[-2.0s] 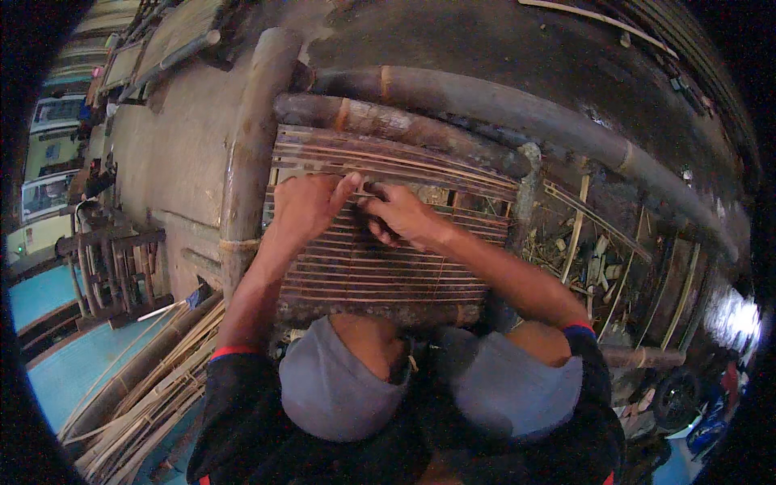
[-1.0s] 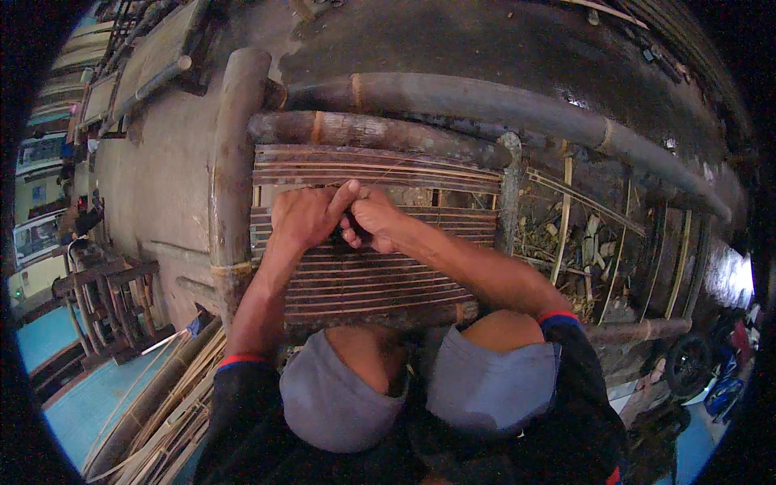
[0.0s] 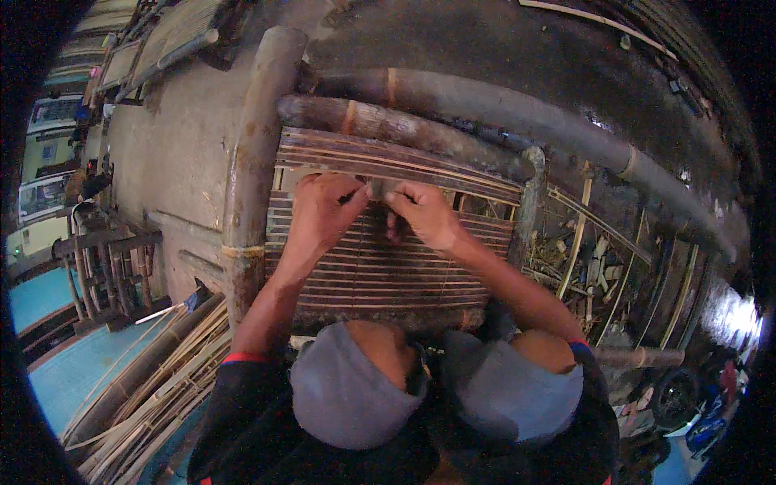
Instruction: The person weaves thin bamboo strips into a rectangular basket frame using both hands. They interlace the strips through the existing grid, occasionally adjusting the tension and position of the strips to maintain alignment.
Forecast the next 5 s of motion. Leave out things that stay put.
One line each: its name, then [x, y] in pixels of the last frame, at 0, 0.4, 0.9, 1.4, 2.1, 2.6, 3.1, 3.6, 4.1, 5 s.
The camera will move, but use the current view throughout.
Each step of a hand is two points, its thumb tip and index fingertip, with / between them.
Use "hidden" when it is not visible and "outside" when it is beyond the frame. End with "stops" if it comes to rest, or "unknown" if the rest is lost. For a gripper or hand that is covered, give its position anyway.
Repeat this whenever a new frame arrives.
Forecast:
thin rattan binding strand: [377, 198] [370, 210] [399, 221] [423, 206] [426, 218] [448, 201] [413, 202] [415, 201] [422, 201] [435, 195]
left hand: [366, 192]/[360, 192] [358, 219]/[355, 213] [356, 212]/[354, 192] [370, 212]/[355, 198] [389, 214]/[376, 213] [388, 206]/[388, 191] [345, 194]/[345, 183] [344, 195]/[343, 189] [356, 191]/[349, 185] [355, 196]/[347, 193]
right hand: [386, 198]/[385, 208] [376, 216]/[377, 210] [441, 254]/[444, 262] [527, 191]/[515, 225] [462, 223]/[477, 247] [519, 176]/[506, 186] [483, 212]/[484, 207] [484, 207]/[486, 206] [480, 210]/[479, 206] [520, 192]/[509, 194]

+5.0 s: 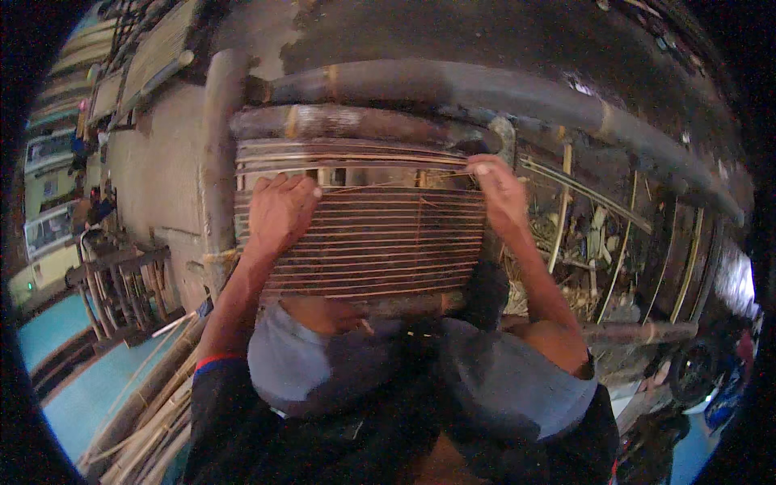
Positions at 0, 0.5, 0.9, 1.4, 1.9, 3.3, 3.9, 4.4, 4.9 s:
thin rattan binding strand: [390, 182] [413, 116] [309, 153] [334, 167] [336, 169] [338, 188] [344, 207] [360, 193] [354, 182]
left hand: [315, 193]/[308, 192] [321, 190]/[310, 187] [300, 175]/[304, 188] [319, 173]/[311, 192] [320, 172]/[318, 182] [313, 200]/[318, 186] [315, 193]/[314, 184] [319, 193]/[312, 187] [320, 189]/[312, 195]
right hand: [481, 168]/[472, 171] [469, 94]/[472, 85] [328, 196]/[330, 195] [320, 180]/[315, 186] [340, 192]/[339, 188] [331, 195]/[332, 200] [336, 226]/[341, 220] [345, 216]/[355, 220] [339, 181]/[358, 185]

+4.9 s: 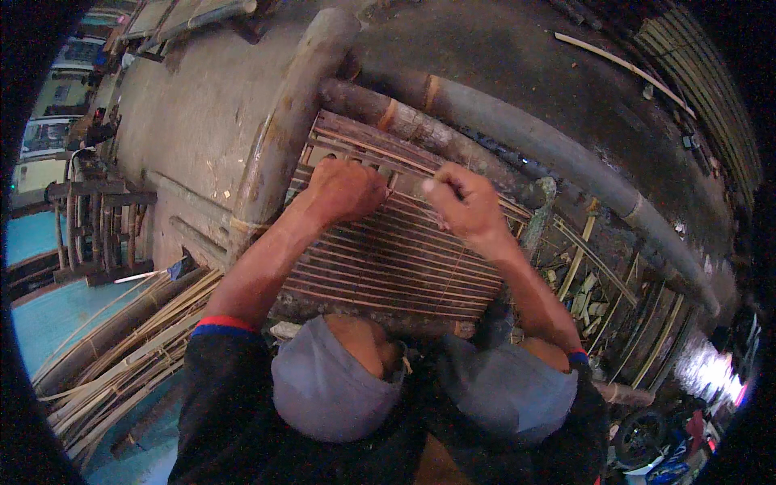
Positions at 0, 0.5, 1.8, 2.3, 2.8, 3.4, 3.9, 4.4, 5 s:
thin rattan binding strand: [407, 193] [405, 197] [405, 222] [381, 208] stops
thin rattan binding strand: [468, 231] [468, 231] [468, 231] [479, 231] [490, 230] [482, 224] [475, 218] [477, 210] [491, 215]
left hand: [379, 190]/[365, 192] [380, 190]/[370, 191] [374, 192]/[377, 183] [465, 239]/[469, 212] [475, 225]/[461, 220] [470, 228]/[461, 221] [474, 201]/[455, 216] [480, 216]/[443, 210] [471, 215]/[452, 212]
right hand: [427, 193]/[437, 202] [422, 210]/[431, 192] [430, 267]/[429, 263] [490, 309]/[482, 309] [488, 247]/[497, 234] [481, 230]/[483, 223] [480, 228]/[481, 218] [463, 215]/[460, 222] [505, 228]/[509, 230]

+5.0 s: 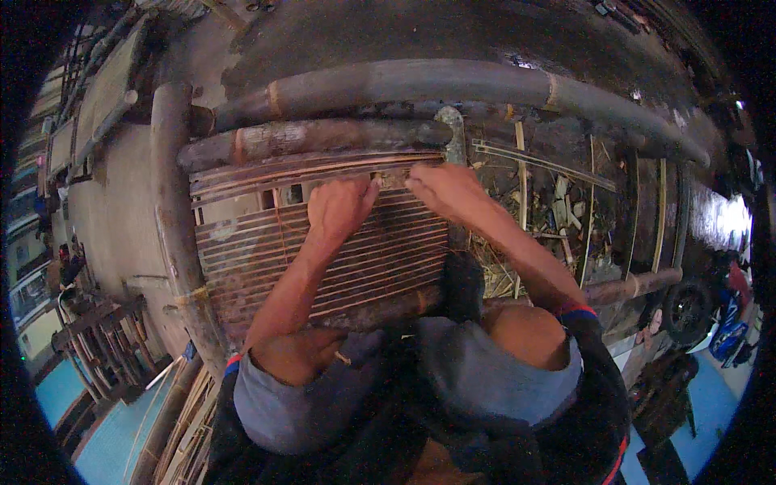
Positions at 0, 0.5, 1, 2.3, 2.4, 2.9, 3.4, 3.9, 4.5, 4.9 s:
thin rattan binding strand: [392, 177] [379, 197] [383, 198] [423, 228] [423, 228] [427, 220] [429, 219] [428, 219] [413, 179] [380, 177]
left hand: [377, 186]/[361, 191] [373, 198]/[375, 186] [367, 197]/[362, 196] [403, 216]/[393, 211] [403, 215]/[393, 211] [374, 194]/[373, 176] [365, 193]/[369, 179] [372, 187]/[365, 182] [371, 189]/[358, 185] [358, 176]/[355, 173]
right hand: [415, 181]/[424, 180] [380, 205]/[377, 204] [398, 200]/[400, 197] [462, 222]/[466, 247] [465, 223]/[469, 249] [475, 223]/[480, 247] [472, 226]/[480, 249] [471, 227]/[474, 249] [478, 141]/[474, 163] [392, 185]/[393, 177]

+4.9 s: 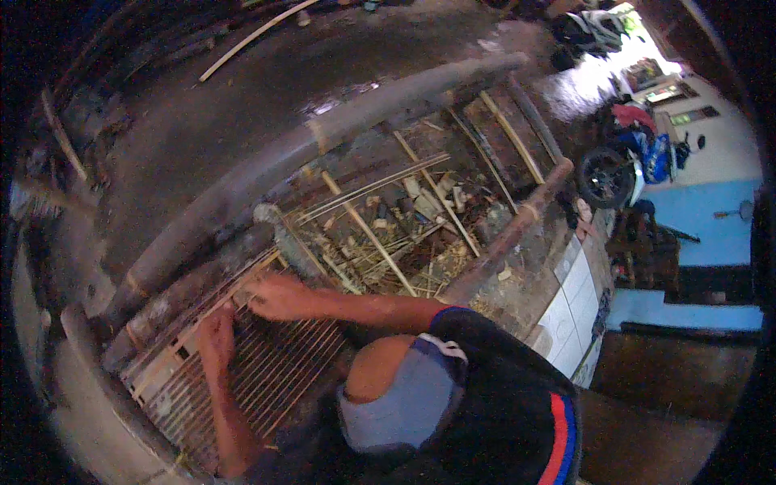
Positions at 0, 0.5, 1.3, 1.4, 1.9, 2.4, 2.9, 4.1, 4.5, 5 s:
thin rattan binding strand: [239, 299] [236, 297] [232, 299] [233, 307] [230, 317] [222, 321] [222, 317] hidden [208, 320] [215, 296]
left hand: [227, 307]/[227, 303] [230, 296]/[225, 310] [239, 305]/[233, 307] [243, 305]/[235, 310] [244, 310]/[241, 303] [242, 313]/[239, 312] [247, 313]/[240, 314] [265, 325]/[259, 310] [246, 313]/[239, 304] [237, 320]/[235, 321]
right hand: [253, 299]/[252, 291] [233, 303]/[233, 312] [263, 291]/[261, 284] [264, 286]/[267, 280] [253, 306]/[249, 309] [252, 305]/[252, 298] [246, 300]/[249, 308] [232, 330]/[244, 330] [236, 291]/[261, 303] [240, 256]/[263, 268]

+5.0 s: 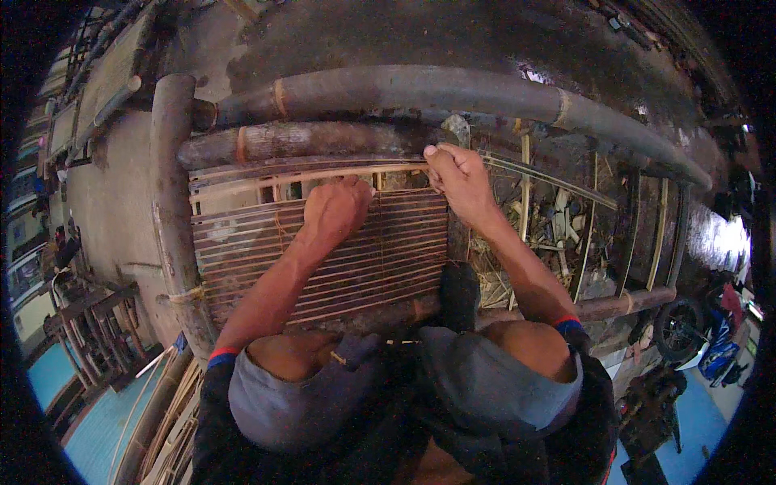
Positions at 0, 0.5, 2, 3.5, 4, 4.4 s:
thin rattan binding strand: [279, 221] [279, 221] [313, 211] [269, 166] [274, 194] [270, 145]
thin rattan binding strand: [403, 173] [412, 174] [347, 259] stops
left hand: [358, 199]/[355, 199] [361, 198]/[360, 190] [277, 208]/[272, 207] [267, 191]/[258, 194] [268, 190]/[257, 211] [284, 180]/[268, 204]
right hand: [427, 150]/[439, 177] [459, 147]/[467, 171] [355, 215]/[365, 200] [304, 149]/[320, 130] [275, 198]/[275, 206] [278, 192]/[274, 197]

